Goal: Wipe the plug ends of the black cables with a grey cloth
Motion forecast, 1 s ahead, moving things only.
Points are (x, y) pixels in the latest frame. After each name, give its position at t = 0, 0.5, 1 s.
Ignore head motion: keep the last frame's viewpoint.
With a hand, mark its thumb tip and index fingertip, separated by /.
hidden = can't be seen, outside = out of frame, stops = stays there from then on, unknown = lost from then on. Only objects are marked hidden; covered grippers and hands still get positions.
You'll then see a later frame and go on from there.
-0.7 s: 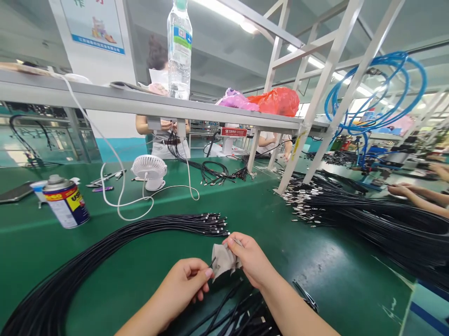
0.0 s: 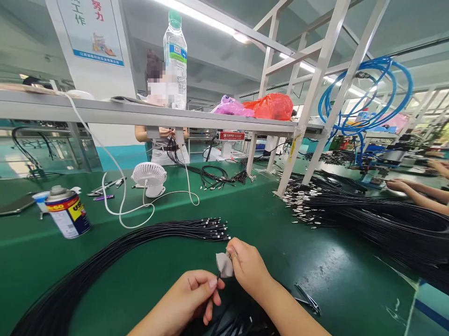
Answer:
grey cloth: (224, 264) (223, 267) (222, 275)
black cable: (218, 277) (216, 278) (215, 289)
left hand: (224, 278)/(222, 292) (220, 279)/(213, 293) (226, 295)/(209, 300)

